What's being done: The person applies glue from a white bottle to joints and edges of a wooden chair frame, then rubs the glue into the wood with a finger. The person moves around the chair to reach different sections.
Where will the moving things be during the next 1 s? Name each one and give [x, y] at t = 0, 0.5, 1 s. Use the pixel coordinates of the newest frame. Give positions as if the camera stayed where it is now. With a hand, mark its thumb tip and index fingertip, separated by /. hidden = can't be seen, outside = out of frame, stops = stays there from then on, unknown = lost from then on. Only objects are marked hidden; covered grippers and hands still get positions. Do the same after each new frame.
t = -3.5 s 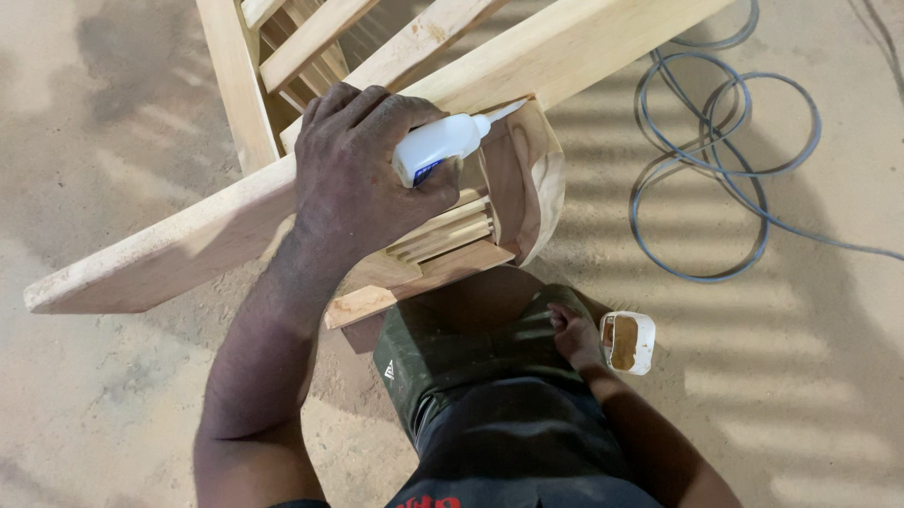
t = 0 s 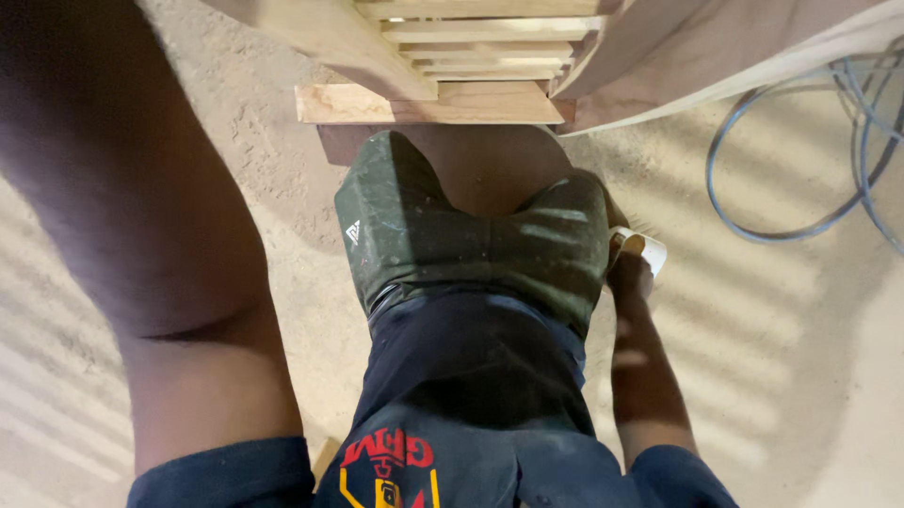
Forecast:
right hand: [609, 247]/[622, 253] [572, 172]/[577, 166] [574, 228]/[577, 227]

